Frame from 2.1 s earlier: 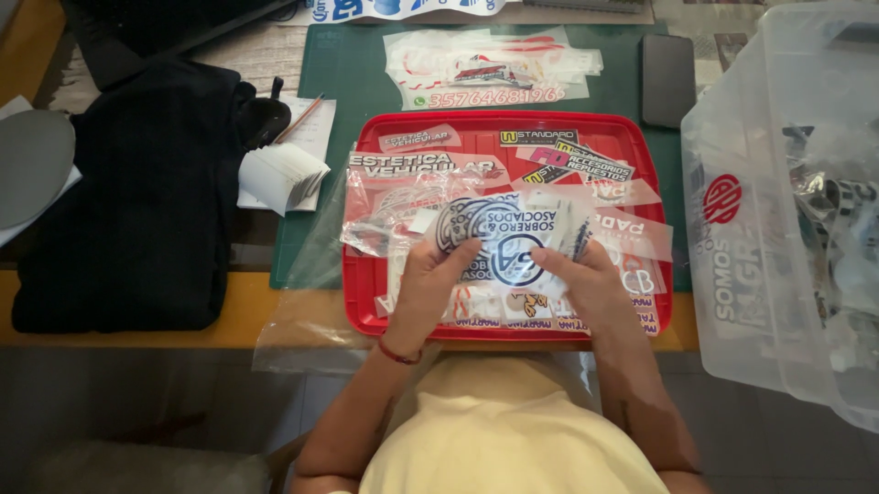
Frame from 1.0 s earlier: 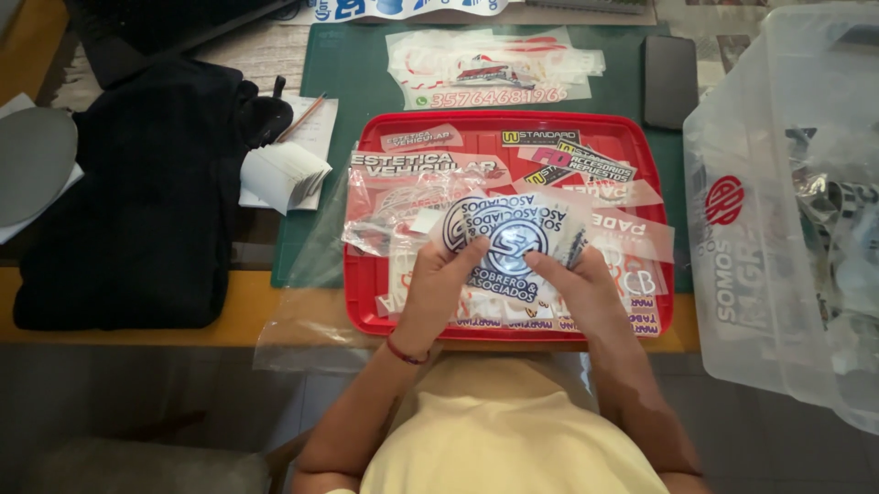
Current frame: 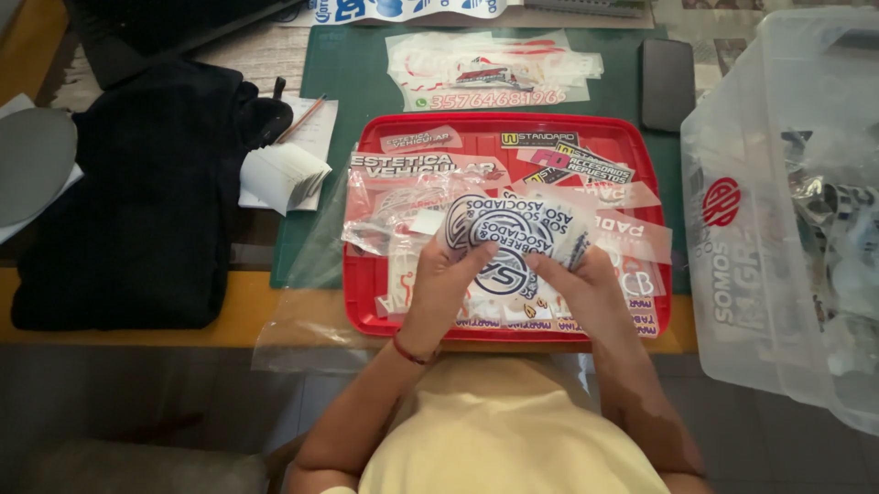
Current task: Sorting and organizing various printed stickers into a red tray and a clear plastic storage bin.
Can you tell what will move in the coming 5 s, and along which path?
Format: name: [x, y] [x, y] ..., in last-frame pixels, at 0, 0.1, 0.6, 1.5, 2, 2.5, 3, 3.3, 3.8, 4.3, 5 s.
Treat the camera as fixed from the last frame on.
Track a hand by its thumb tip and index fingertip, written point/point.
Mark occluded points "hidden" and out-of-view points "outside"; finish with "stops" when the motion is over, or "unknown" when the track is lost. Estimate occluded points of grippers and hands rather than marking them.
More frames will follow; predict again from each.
stack of blue and white logo stickers: [514, 243] [516, 240] [580, 206] [563, 233] [567, 229] [519, 298] [512, 357] [513, 360] [496, 321] [514, 354] [489, 327]
left hand: [504, 247]/[492, 223] [511, 249]/[499, 217] [549, 219]/[548, 198] [548, 250]/[538, 196] [552, 238]/[549, 192] [521, 305]/[523, 296] [513, 363]/[529, 335] [513, 368]/[528, 344] [506, 322]/[509, 303] [530, 360]/[535, 332] [496, 318]/[504, 314]
right hand: [518, 267]/[519, 248] [522, 260]/[524, 244] [544, 243]/[553, 219] [560, 255]/[584, 218] [562, 244]/[584, 207] [527, 322]/[536, 280] [536, 310]/[509, 295] [526, 312]/[501, 290] [541, 300]/[526, 250] [532, 314]/[511, 274] [537, 321]/[521, 274]

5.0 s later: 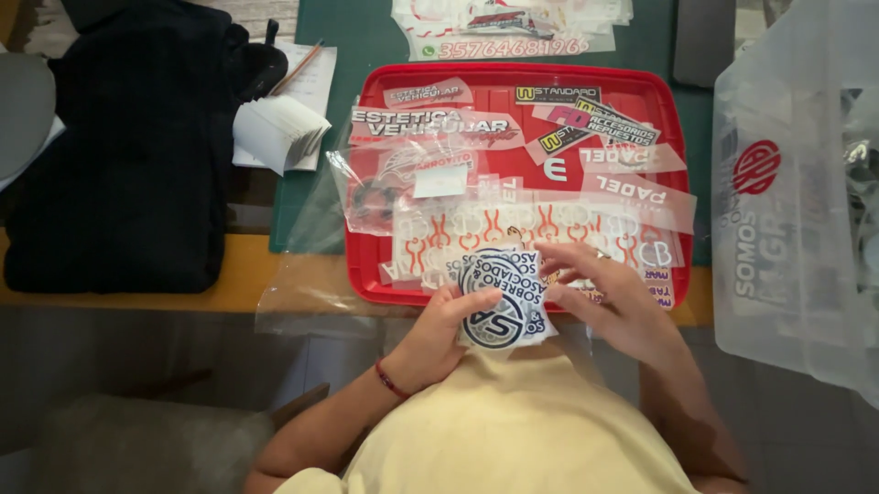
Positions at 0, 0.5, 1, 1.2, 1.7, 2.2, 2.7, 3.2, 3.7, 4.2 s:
stack of blue and white logo stickers: [500, 298] [509, 327] [511, 335] [499, 313] [518, 253] [567, 244] [614, 190] [580, 213] [579, 208] [567, 225]
small clear zip bag: [408, 180] [408, 180] [408, 180] [408, 180] [408, 180] [408, 180] [408, 180] [447, 180] [484, 195] [541, 221]
left hand: [508, 289]/[516, 284] [516, 321]/[527, 314] [521, 333]/[532, 322] [511, 306]/[517, 296] [526, 257]/[531, 238] [565, 266]/[559, 214] [512, 210]/[488, 165] [478, 219]/[472, 177] [516, 259]/[525, 220] [515, 264]/[540, 229]
right hand: [551, 293]/[536, 243] [551, 323]/[533, 270] [558, 318]/[543, 297] [576, 271]/[554, 242] [546, 279]/[550, 230] [572, 251]/[585, 219] [625, 207]/[637, 191] [585, 224]/[593, 210] [589, 216]/[595, 213] [577, 232]/[579, 230]

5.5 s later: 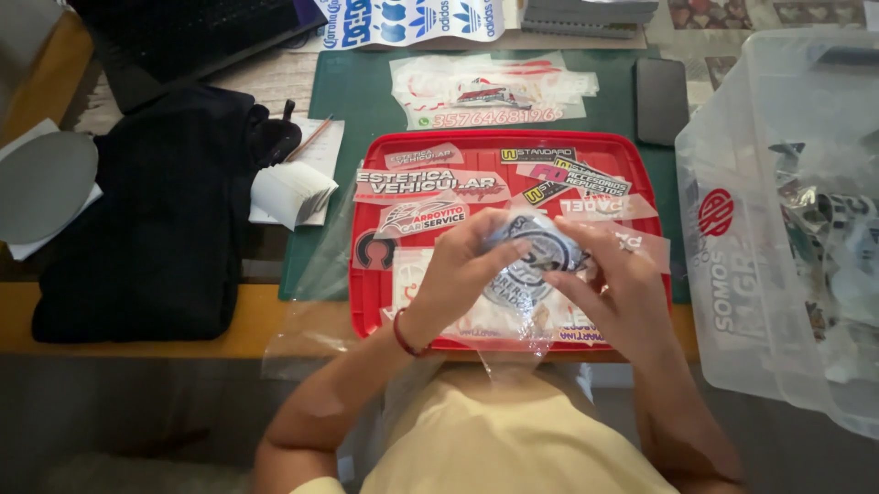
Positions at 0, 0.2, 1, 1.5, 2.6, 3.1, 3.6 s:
stack of blue and white logo stickers: [526, 261] [526, 278] [535, 279] [562, 283] [521, 332] [545, 323] [849, 312]
small clear zip bag: [519, 291] [523, 292] [555, 270] [562, 276] [532, 321] [555, 314] outside
left hand: [539, 250]/[533, 227] [536, 258]/[536, 236] [522, 240]/[511, 235] [523, 290]/[527, 244] [487, 286]/[508, 264] [503, 284]/[500, 286] [570, 337]/[586, 340]
right hand: [556, 271]/[558, 227] [561, 281]/[551, 244] [612, 272]/[617, 267] [625, 266]/[637, 264] [607, 294]/[578, 285] [553, 374]/[562, 319] outside

